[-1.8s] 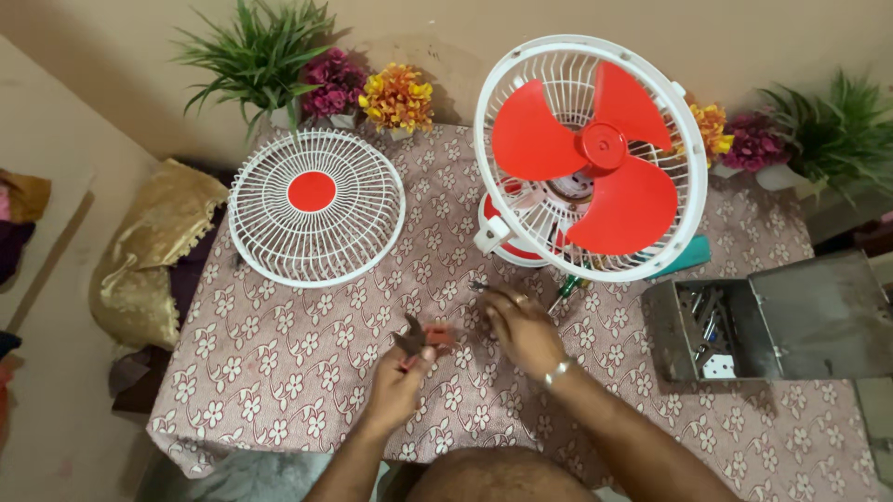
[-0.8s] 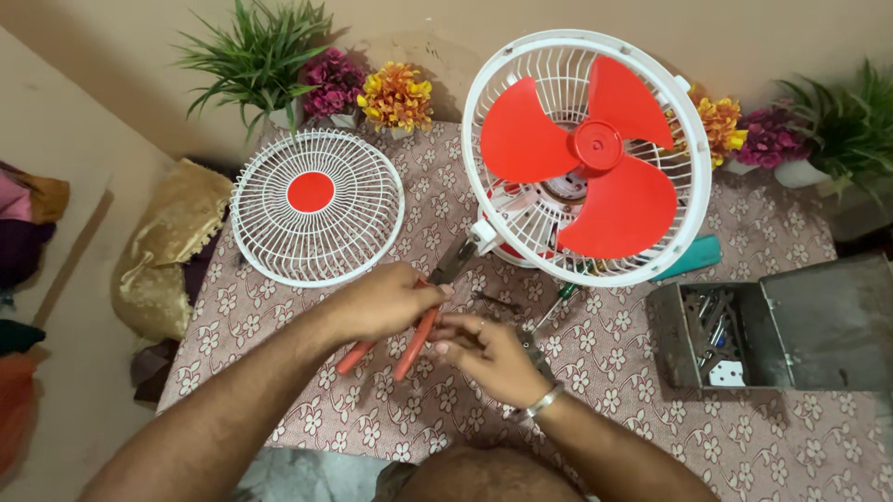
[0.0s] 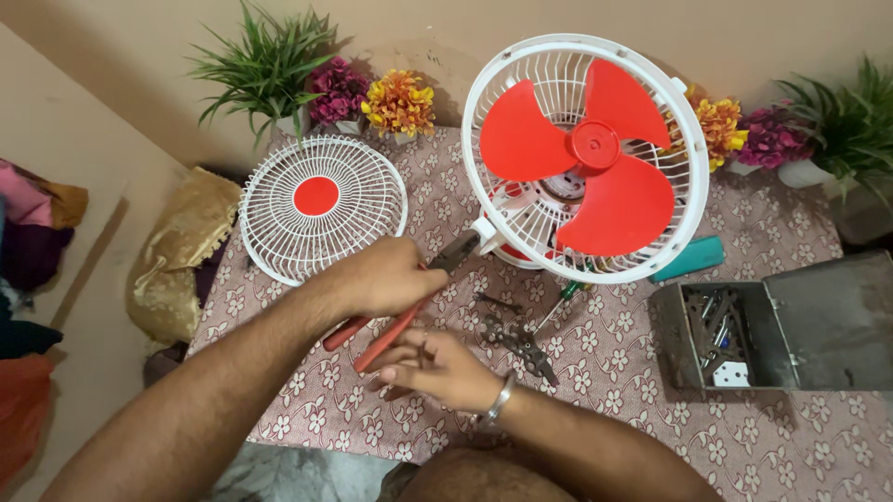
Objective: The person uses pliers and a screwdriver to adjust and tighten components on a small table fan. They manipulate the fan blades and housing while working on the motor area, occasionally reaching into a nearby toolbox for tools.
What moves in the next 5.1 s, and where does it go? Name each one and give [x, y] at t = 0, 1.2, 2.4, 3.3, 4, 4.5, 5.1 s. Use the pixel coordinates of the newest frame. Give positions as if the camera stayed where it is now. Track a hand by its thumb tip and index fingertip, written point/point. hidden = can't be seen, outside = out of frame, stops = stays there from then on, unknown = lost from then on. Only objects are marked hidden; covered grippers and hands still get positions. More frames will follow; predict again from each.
red-handled pliers: [413, 290] [407, 282] [407, 273] [408, 274] [404, 272] [405, 277] [410, 269]
small dark metal spanner: [498, 303] [498, 303] [498, 303] hidden [482, 279] [532, 338] [582, 255]
left hand: [441, 281]/[417, 301] [428, 306]/[405, 325] [421, 306]/[399, 320] [407, 329]/[379, 338] [404, 329]/[364, 336] [403, 334]/[364, 342] [402, 330]/[367, 335]
right hand: [387, 372]/[372, 350] [422, 368]/[424, 356] [416, 254]/[405, 276] [470, 271]/[438, 286] [483, 303]/[484, 301] [507, 332]/[505, 319] [585, 252]/[598, 222]

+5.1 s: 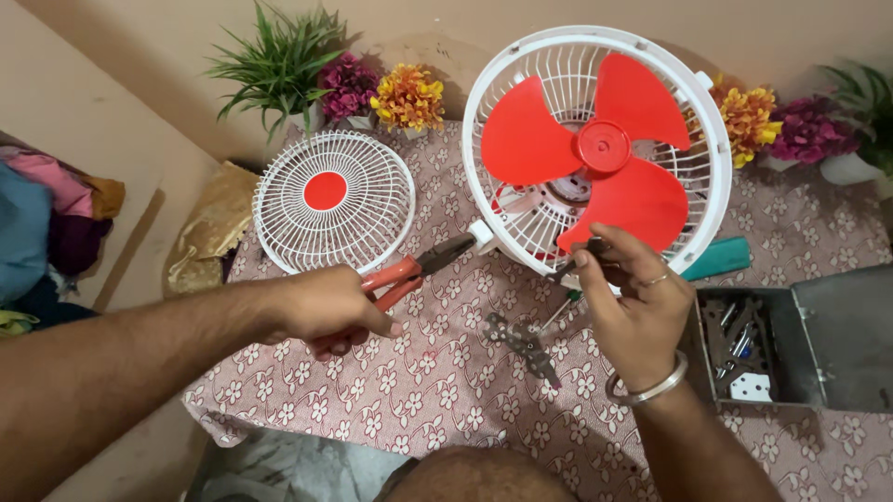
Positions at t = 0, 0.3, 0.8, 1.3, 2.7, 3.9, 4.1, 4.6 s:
small dark metal spanner: [579, 259] [574, 233] [531, 205] [509, 197] stops
right hand: [582, 256]/[596, 225] [590, 229]/[606, 207] [541, 199]/[554, 177] [504, 187]/[504, 168] [507, 184]/[509, 169] [517, 182]/[503, 179] [518, 182]/[505, 180] [526, 186]/[516, 186]

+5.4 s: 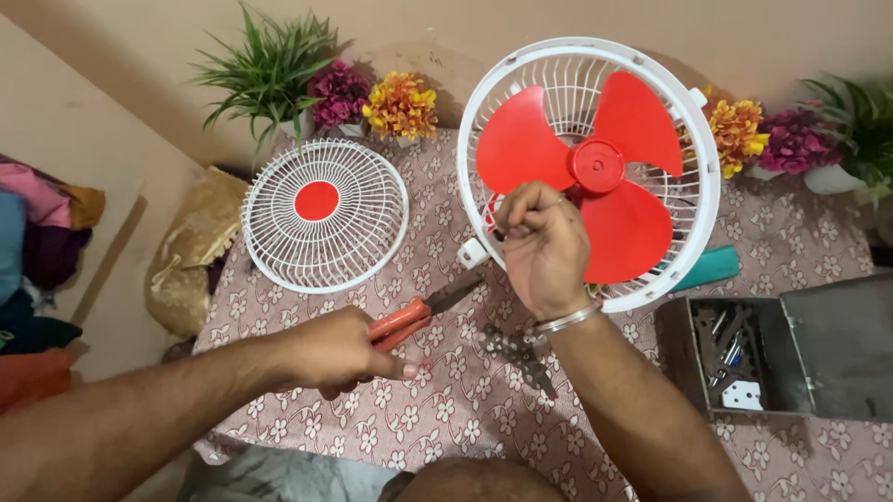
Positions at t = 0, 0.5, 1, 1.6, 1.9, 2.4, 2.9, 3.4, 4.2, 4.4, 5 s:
red-handled pliers: [414, 312] [399, 358] [409, 363] [406, 329] [416, 318] [415, 313] [412, 315] [414, 312] [411, 311] [409, 311] [411, 319]
small dark metal spanner: [507, 227] [525, 228] [527, 228] [524, 230] [525, 234] [524, 235] [522, 234] [527, 232] [527, 234] [527, 235] [525, 241]
left hand: [411, 371]/[364, 375] [393, 395]/[364, 416] [404, 386]/[409, 400] [404, 365]/[413, 350] [407, 350]/[410, 338] [407, 353]/[409, 344] [413, 348]/[420, 347] [419, 348]/[408, 357] [422, 353]/[393, 359] [419, 356]/[394, 359] [417, 365]/[391, 365]
right hand: [536, 214]/[528, 220] [534, 229]/[528, 199] [538, 221]/[532, 200] [539, 225]/[532, 206] [539, 229]/[532, 207] [537, 230]/[531, 209] [534, 230]/[527, 209] [538, 229]/[531, 210] [538, 245]/[536, 220] [539, 253]/[540, 228] [539, 257]/[540, 240]

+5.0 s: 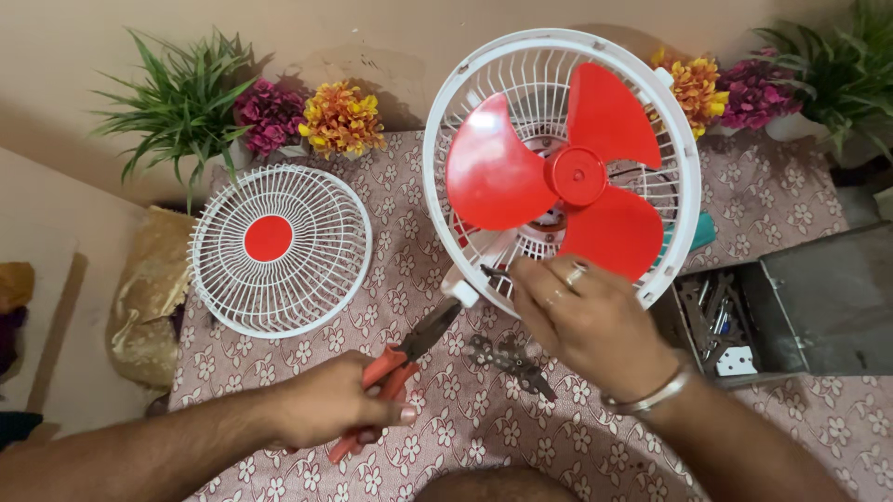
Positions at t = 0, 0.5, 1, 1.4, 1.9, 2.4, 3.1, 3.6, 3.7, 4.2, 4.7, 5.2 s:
red-handled pliers: [395, 365] [396, 359] [394, 360] [394, 362] [396, 361] [396, 361] [387, 357] [362, 391] [365, 399] [379, 379] [393, 354] [399, 356]
small dark metal spanner: [500, 273] [481, 264] [485, 266] [485, 266] [485, 266] [485, 269] [474, 267] [485, 261] [486, 263] [485, 266] stops
left hand: [410, 415]/[382, 419] [415, 407]/[381, 418] [414, 411]/[381, 417] [415, 412]/[382, 418] [414, 415]/[381, 419] [411, 420]/[384, 417] [420, 413]/[391, 415] [387, 422]/[365, 436] [385, 425]/[377, 433] [388, 414]/[396, 402] [395, 383]/[392, 385] [395, 367]/[409, 380]
right hand: [517, 288]/[515, 270] [509, 272]/[518, 270] [522, 277]/[524, 275] [519, 281]/[526, 279] [522, 285]/[526, 286] [525, 295]/[527, 286] [493, 287]/[513, 290] [499, 273]/[511, 267] [499, 275]/[509, 267] [499, 278]/[507, 270] stops

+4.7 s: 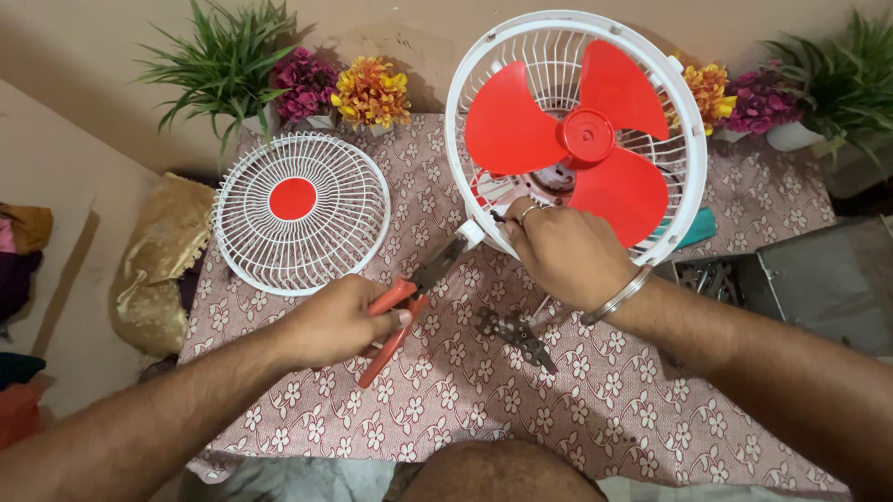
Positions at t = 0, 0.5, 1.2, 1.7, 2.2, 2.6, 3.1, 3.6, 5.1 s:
small dark metal spanner: [500, 218] [499, 219] [501, 218] [500, 217] [509, 220] [517, 232] [526, 229] stops
left hand: [407, 322]/[402, 327] [408, 307]/[419, 325] [394, 302]/[412, 325] [404, 325]/[396, 339] [408, 331]/[394, 340] [409, 327]/[397, 336] [407, 331]/[393, 340] [408, 334]/[391, 345] [401, 341]/[389, 349]
right hand: [512, 231]/[521, 224] [512, 230]/[521, 226] [517, 233]/[520, 223] [518, 234]/[519, 217] [518, 233]/[524, 226] [536, 255]/[528, 233] [532, 290]/[560, 225] [546, 272]/[559, 235] [550, 270]/[559, 261]

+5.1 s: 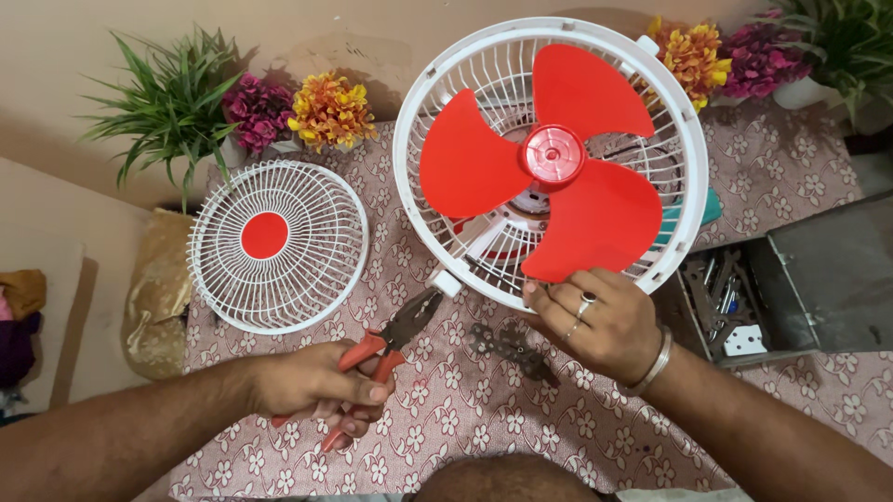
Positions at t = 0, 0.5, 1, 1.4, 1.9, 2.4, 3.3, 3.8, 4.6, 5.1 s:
red-handled pliers: [378, 353] [377, 353] [364, 370] [395, 391] [397, 410] [391, 394] [393, 348] [392, 388] [397, 403] [416, 367]
small dark metal spanner: [495, 269] [493, 275] [496, 270] [499, 259] [502, 240] [538, 241] [503, 258] [483, 381] [381, 356] hidden
left hand: [382, 394]/[374, 401] [388, 383]/[375, 397] [369, 397]/[363, 410] [397, 414]/[396, 412] [403, 426]/[408, 417] [401, 412]/[404, 412] [395, 367]/[380, 371] [397, 403]/[396, 406] [385, 355]/[407, 350] [392, 290]/[385, 263]
right hand: [527, 302]/[534, 294] [525, 305]/[512, 278] [516, 291]/[515, 277] [528, 280]/[523, 270] [535, 248]/[528, 238] [555, 229]/[555, 218] [524, 235]/[511, 230] [477, 377]/[473, 364] [402, 380]/[408, 368] [395, 406]/[411, 366]

